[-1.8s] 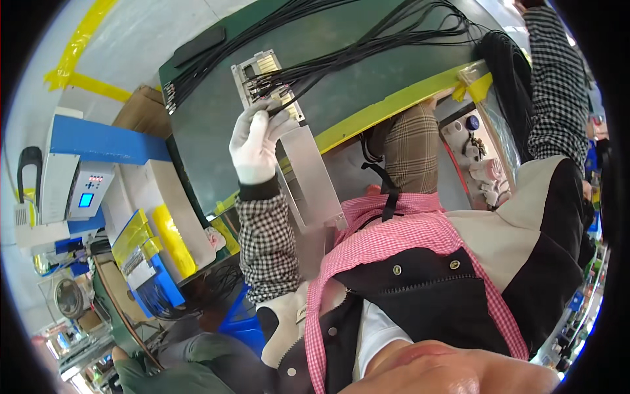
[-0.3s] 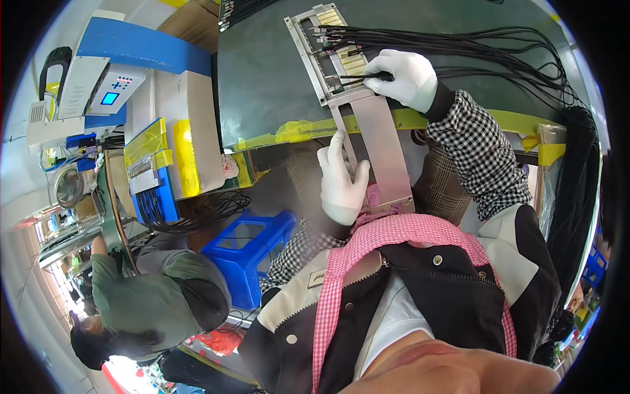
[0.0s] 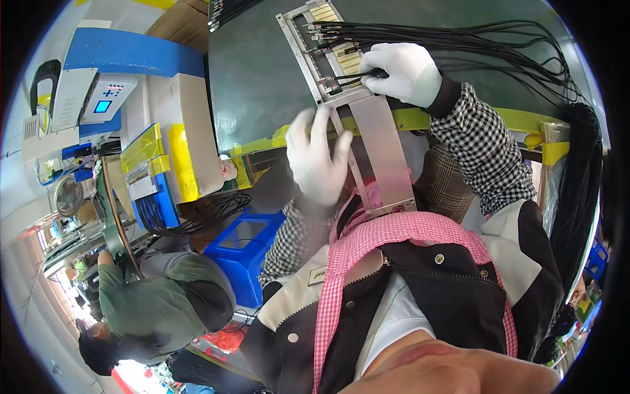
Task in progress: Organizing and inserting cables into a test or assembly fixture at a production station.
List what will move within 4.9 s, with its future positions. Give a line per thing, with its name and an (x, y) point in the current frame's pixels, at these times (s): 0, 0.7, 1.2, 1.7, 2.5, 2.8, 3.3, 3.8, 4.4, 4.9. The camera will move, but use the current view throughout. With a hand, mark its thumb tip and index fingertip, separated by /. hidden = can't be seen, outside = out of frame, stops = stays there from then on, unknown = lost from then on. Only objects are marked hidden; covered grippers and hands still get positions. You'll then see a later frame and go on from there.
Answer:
black cable with connector: (352, 81) (351, 96) (360, 83) stops
left hand: (346, 135)/(325, 107) (340, 113)/(320, 89) (355, 110)/(345, 84) (338, 87)/(333, 69) (325, 97)/(320, 81) (326, 98)/(319, 81) (343, 101)/(323, 76) (348, 106)/(326, 79) (349, 93)/(339, 72) (343, 63)/(338, 60)
right hand: (373, 76)/(370, 69) (367, 81)/(364, 76) (382, 78)/(378, 70) (380, 70)/(376, 62) (372, 65)/(368, 58) (372, 63)/(366, 55) (373, 73)/(363, 64) (377, 82)/(365, 76) (382, 63)/(369, 55) (358, 60)/(350, 48)

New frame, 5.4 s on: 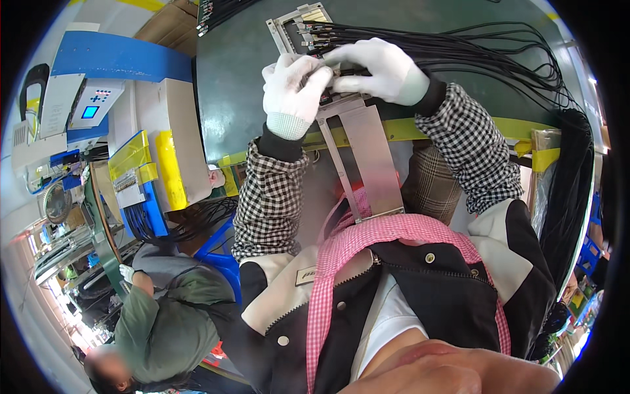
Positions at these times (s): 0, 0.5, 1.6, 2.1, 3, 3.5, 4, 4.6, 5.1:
black cable with connector: hidden hidden hidden hidden hidden (332, 48) (317, 62) (334, 66) (338, 62)
left hand: (325, 72)/(320, 72) (320, 68)/(317, 67) (320, 98)/(306, 81) (321, 98)/(309, 82) (347, 92)/(334, 73) (318, 69)/(310, 57) (299, 66)/(297, 62) (299, 87)/(297, 76) (306, 82)/(305, 67)
right hand: (341, 77)/(338, 68) (357, 70)/(352, 69) (375, 66)/(366, 59) (367, 68)/(359, 61) (367, 70)/(352, 56) (356, 41)/(343, 28) (338, 68)/(329, 64) (350, 57)/(342, 54) (359, 56)/(350, 51)

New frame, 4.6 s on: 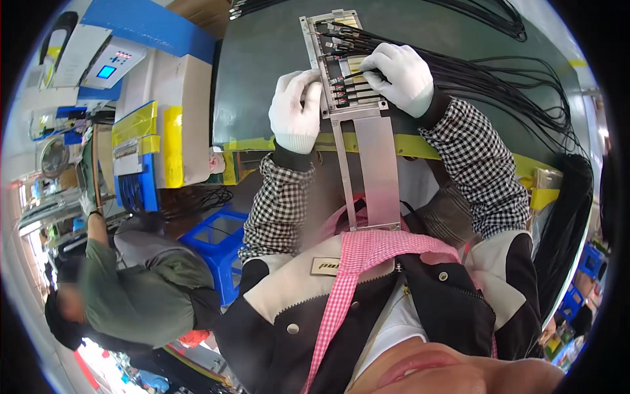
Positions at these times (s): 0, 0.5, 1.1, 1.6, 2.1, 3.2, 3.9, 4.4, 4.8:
black cable with connector: hidden hidden hidden hidden (366, 51) (355, 67) stops
left hand: (318, 88)/(318, 77) (326, 84)/(327, 70) (337, 92)/(333, 76) (344, 80)/(339, 66) (351, 55)/(343, 51) (329, 89)/(328, 70) (328, 67)/(328, 54) (338, 63)/(340, 54) (333, 63)/(330, 50)
right hand: (373, 69)/(366, 65) (382, 69)/(374, 63) (388, 78)/(374, 69) (393, 58)/(384, 45) (366, 53)/(363, 43) (371, 63)/(367, 59) (377, 74)/(367, 60) (354, 65)/(351, 50) (357, 65)/(354, 51)

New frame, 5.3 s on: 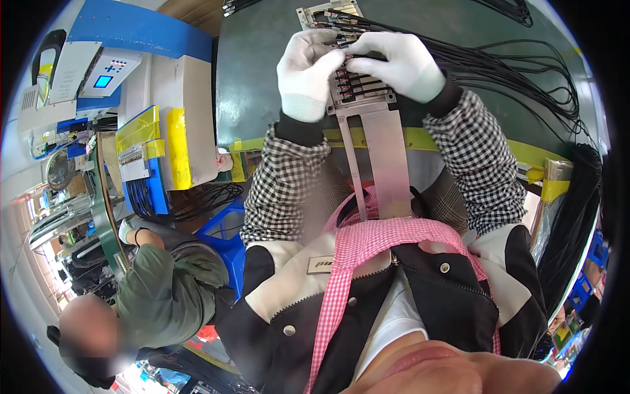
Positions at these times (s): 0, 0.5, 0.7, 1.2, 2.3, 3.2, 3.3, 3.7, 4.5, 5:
black cable with connector: (354, 56) (346, 45) (350, 61) (354, 56) (359, 60) stops
black cable with connector: hidden hidden hidden hidden (346, 43) (346, 50) (346, 54) (344, 57) (358, 54) (358, 54)
left hand: (336, 56)/(329, 36) (316, 59)/(309, 44) (326, 75)/(320, 58) (330, 83)/(323, 62) (334, 64)/(328, 49) (313, 63)/(314, 52) (312, 64)/(314, 52) (326, 68)/(328, 56) (334, 50)/(332, 45) (346, 41)/(340, 36)
right hand: (360, 55)/(356, 43) (369, 50)/(364, 40) (374, 52)/(371, 45) (382, 44)/(375, 40) (382, 60)/(368, 44) (364, 50)/(362, 45) (364, 51)/(362, 47) (356, 50)/(358, 48) (375, 54)/(365, 43) (362, 40)/(358, 32)

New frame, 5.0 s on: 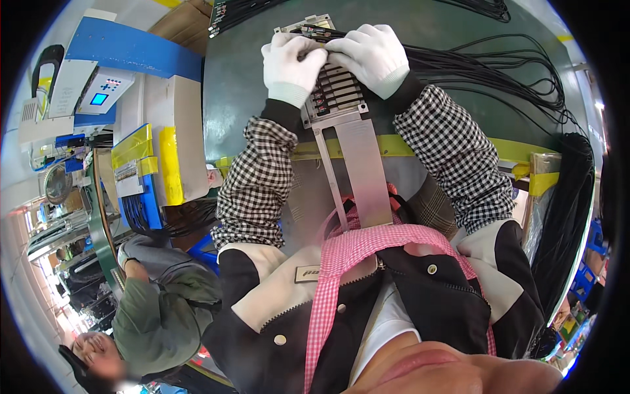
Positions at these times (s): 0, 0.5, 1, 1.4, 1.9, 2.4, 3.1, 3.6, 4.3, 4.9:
black cable with connector: (326, 47) (322, 55) (318, 56) (321, 59) stops
black cable with connector: hidden hidden hidden hidden (318, 46) (315, 46) (324, 56) (323, 59) (323, 56) (333, 60)
left hand: (323, 54)/(318, 50) (300, 70)/(295, 69) (299, 76)/(293, 65) (312, 76)/(309, 61) (298, 55)/(294, 49) (322, 60)/(320, 53) (305, 65)/(303, 59) (312, 72)/(314, 61) (313, 72)/(318, 58) (319, 71)/(316, 63)
right hand: (337, 52)/(333, 44) (344, 52)/(343, 43) (340, 51)/(341, 44) (347, 55)/(341, 46) (355, 67)/(340, 48) (328, 42)/(325, 17) (343, 53)/(342, 47) (340, 57)/(338, 50) (351, 65)/(338, 43) (364, 42)/(356, 30)

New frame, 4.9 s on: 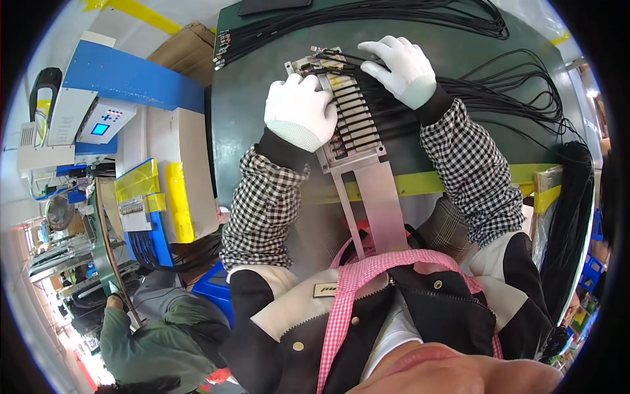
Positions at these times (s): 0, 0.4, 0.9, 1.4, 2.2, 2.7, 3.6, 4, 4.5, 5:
black cable with connector: hidden (336, 71) (326, 72) (335, 82) stops
black cable with connector: hidden hidden hidden hidden hidden hidden (329, 64) (324, 61) (333, 77) (334, 78)
left hand: (327, 99)/(324, 91) (324, 76)/(316, 67) (310, 73)/(308, 65) (298, 89)/(298, 81) (315, 91)/(322, 83) (320, 92)/(327, 83) (320, 74)/(320, 77) (297, 78)/(293, 72) (295, 88)/(294, 74) (307, 94)/(315, 82)
right hand: (370, 66)/(360, 54) (367, 57)/(362, 46) (351, 75)/(345, 66) (356, 72)/(352, 67) (359, 81)/(348, 69) (366, 83)/(350, 66) (343, 80)/(338, 69) (346, 74)/(343, 65) (344, 73)/(340, 65) (351, 76)/(340, 63)

